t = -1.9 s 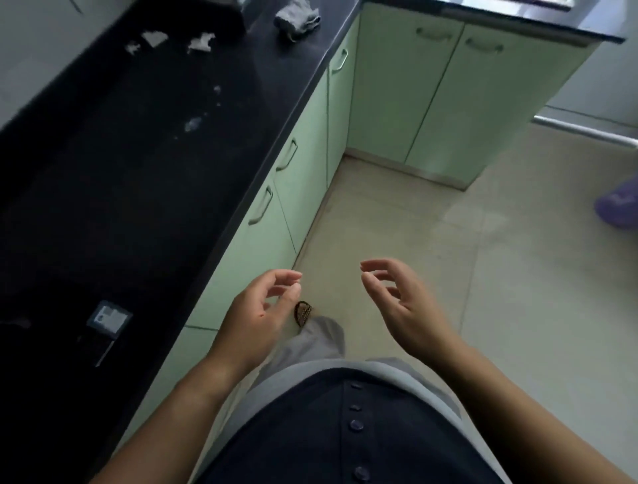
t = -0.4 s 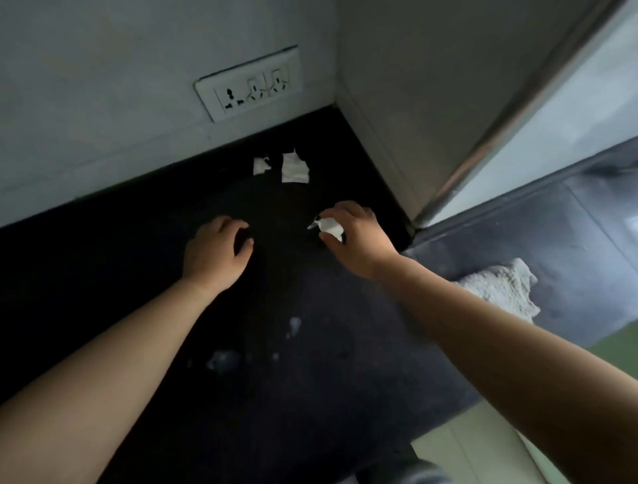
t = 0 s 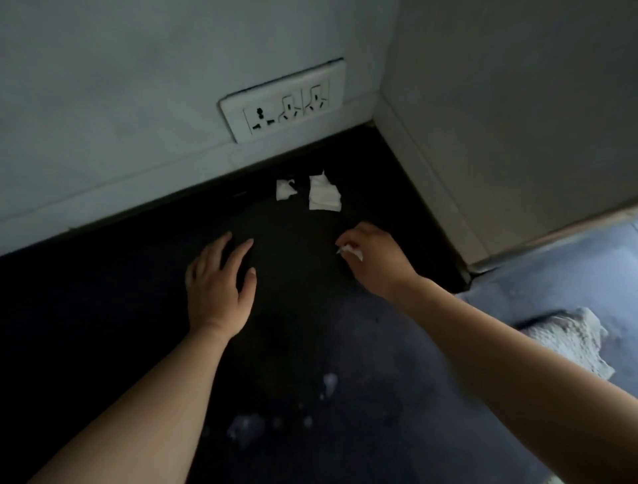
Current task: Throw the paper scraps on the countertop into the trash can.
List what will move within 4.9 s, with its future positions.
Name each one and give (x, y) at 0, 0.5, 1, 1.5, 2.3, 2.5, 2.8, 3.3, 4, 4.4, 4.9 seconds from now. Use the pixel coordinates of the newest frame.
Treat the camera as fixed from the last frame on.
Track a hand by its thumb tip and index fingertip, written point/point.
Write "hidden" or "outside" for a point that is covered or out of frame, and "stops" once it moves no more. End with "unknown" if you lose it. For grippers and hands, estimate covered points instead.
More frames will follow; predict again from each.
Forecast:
white paper scraps: (350, 251) (317, 202) (293, 233) (284, 194) (326, 253) (374, 311) outside outside hidden hidden hidden
left hand: (250, 271)/(247, 243) (250, 267)/(248, 242) (249, 268)/(248, 244) (249, 268)/(248, 244) (249, 270)/(248, 245) (249, 271)/(247, 244) (300, 307)/(297, 279) outside unknown
right hand: (343, 247)/(336, 239) (314, 207)/(312, 203) (288, 239)/(293, 210) (286, 188)/(290, 185) (329, 247)/(306, 246) (375, 303)/(358, 307) (450, 411)/(444, 414) outside unknown

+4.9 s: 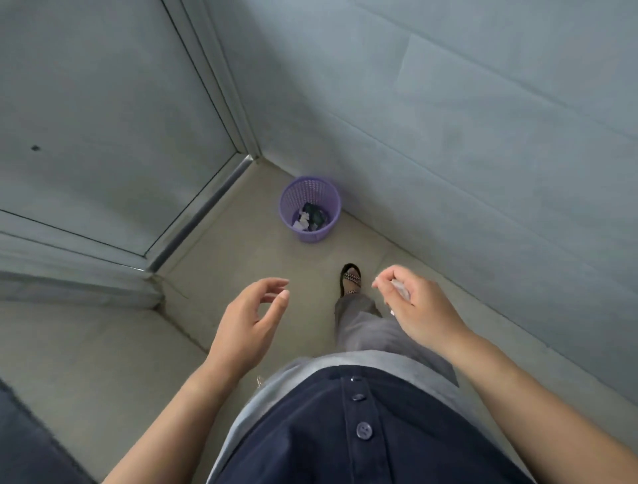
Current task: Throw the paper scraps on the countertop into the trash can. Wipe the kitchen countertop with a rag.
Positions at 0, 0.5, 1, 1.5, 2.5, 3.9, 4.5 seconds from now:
white paper scraps: (399, 290) (343, 172) (309, 202) (301, 222) (301, 222) hidden hidden
left hand: (286, 291)/(290, 285) (270, 167)/(268, 163) (274, 199)/(270, 194) (282, 200)/(278, 196) (246, 122)/(253, 130) outside outside
right hand: (377, 280)/(375, 290) (325, 146)/(323, 149) (300, 190)/(300, 191) (301, 203)/(306, 202) (290, 102)/(282, 109) outside outside

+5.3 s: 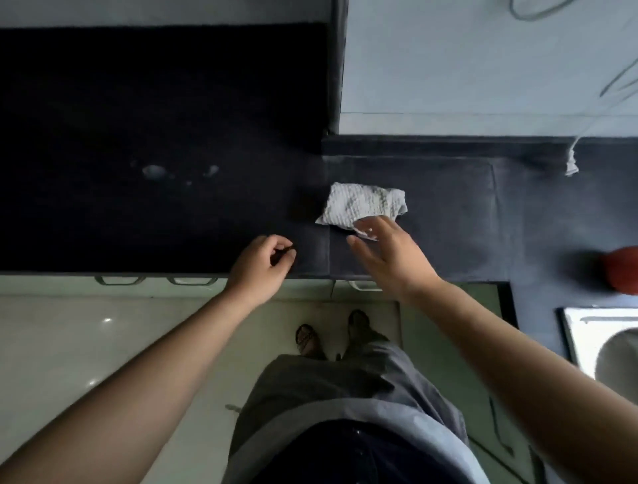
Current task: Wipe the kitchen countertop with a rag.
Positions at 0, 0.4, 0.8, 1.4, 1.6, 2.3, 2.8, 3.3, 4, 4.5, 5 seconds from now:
grey-white rag: (362, 207) (359, 208) (358, 212) (243, 196) (245, 208) (249, 211) (227, 189) (224, 171) (230, 189) (213, 188) (192, 185)
left hand: (292, 252)/(292, 247) (296, 239)/(282, 220) (297, 238)/(282, 218) (193, 200)/(188, 183) (146, 206)/(142, 191) (141, 215)/(139, 196) (141, 213)/(139, 197) (144, 216)/(139, 196) (95, 197)/(98, 176) (66, 175)/(74, 157) (68, 176)/(75, 157)
right hand: (351, 237)/(354, 224) (337, 212)/(327, 183) (337, 223)/(332, 201) (219, 183)/(225, 155) (205, 201)/(222, 186) (213, 199)/(228, 190) (193, 182)/(203, 173) (191, 163)/(204, 153) (196, 169)/(212, 161) (178, 162)/(195, 158) (153, 160)/(172, 155)

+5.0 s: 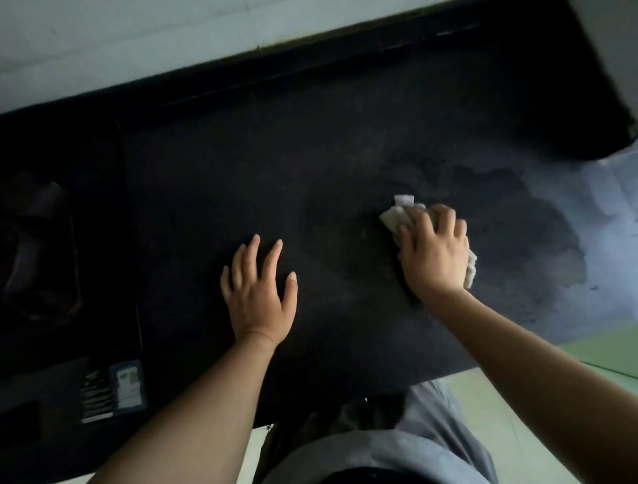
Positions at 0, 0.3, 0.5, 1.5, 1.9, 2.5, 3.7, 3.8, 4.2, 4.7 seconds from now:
grey-white rag: (427, 237) (371, 222) (391, 244) (351, 250) (377, 226) (387, 253) (462, 243) (479, 261) (478, 257) (404, 234)
left hand: (290, 274)/(276, 244) (290, 273)/(276, 244) (290, 274)/(276, 244) (291, 273)/(278, 243) (297, 286)/(284, 258) (311, 323)/(304, 292) (385, 341)/(347, 316) (386, 339)/(347, 315) (390, 338)/(347, 315) (339, 340)/(311, 303)
right hand: (408, 226)/(417, 210) (348, 219)/(354, 202) (367, 238)/(371, 221) (326, 250)/(327, 228) (354, 215)/(361, 196) (362, 249)/(368, 228) (440, 247)/(437, 223) (459, 268)/(452, 247) (457, 263)/(451, 238) (384, 226)/(387, 207)

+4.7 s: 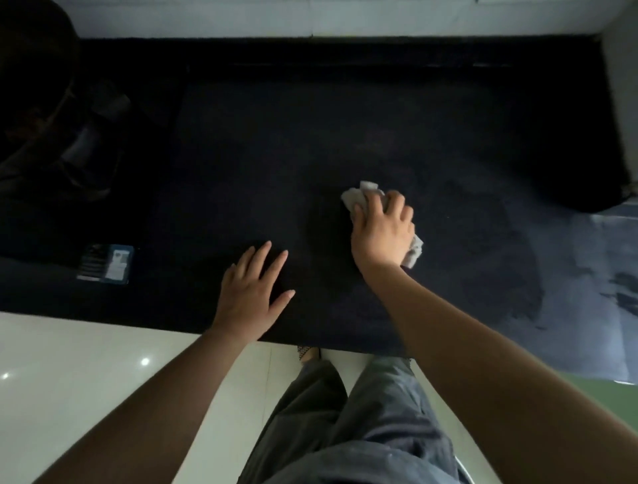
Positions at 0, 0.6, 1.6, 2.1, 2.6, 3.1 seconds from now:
grey-white rag: (379, 220) (391, 252) outside outside outside outside
left hand: (290, 288)/(281, 252) (280, 289)/(275, 255) outside/(438, 438) outside outside outside
right hand: (361, 206)/(372, 193) (373, 231)/(387, 220) outside outside outside outside

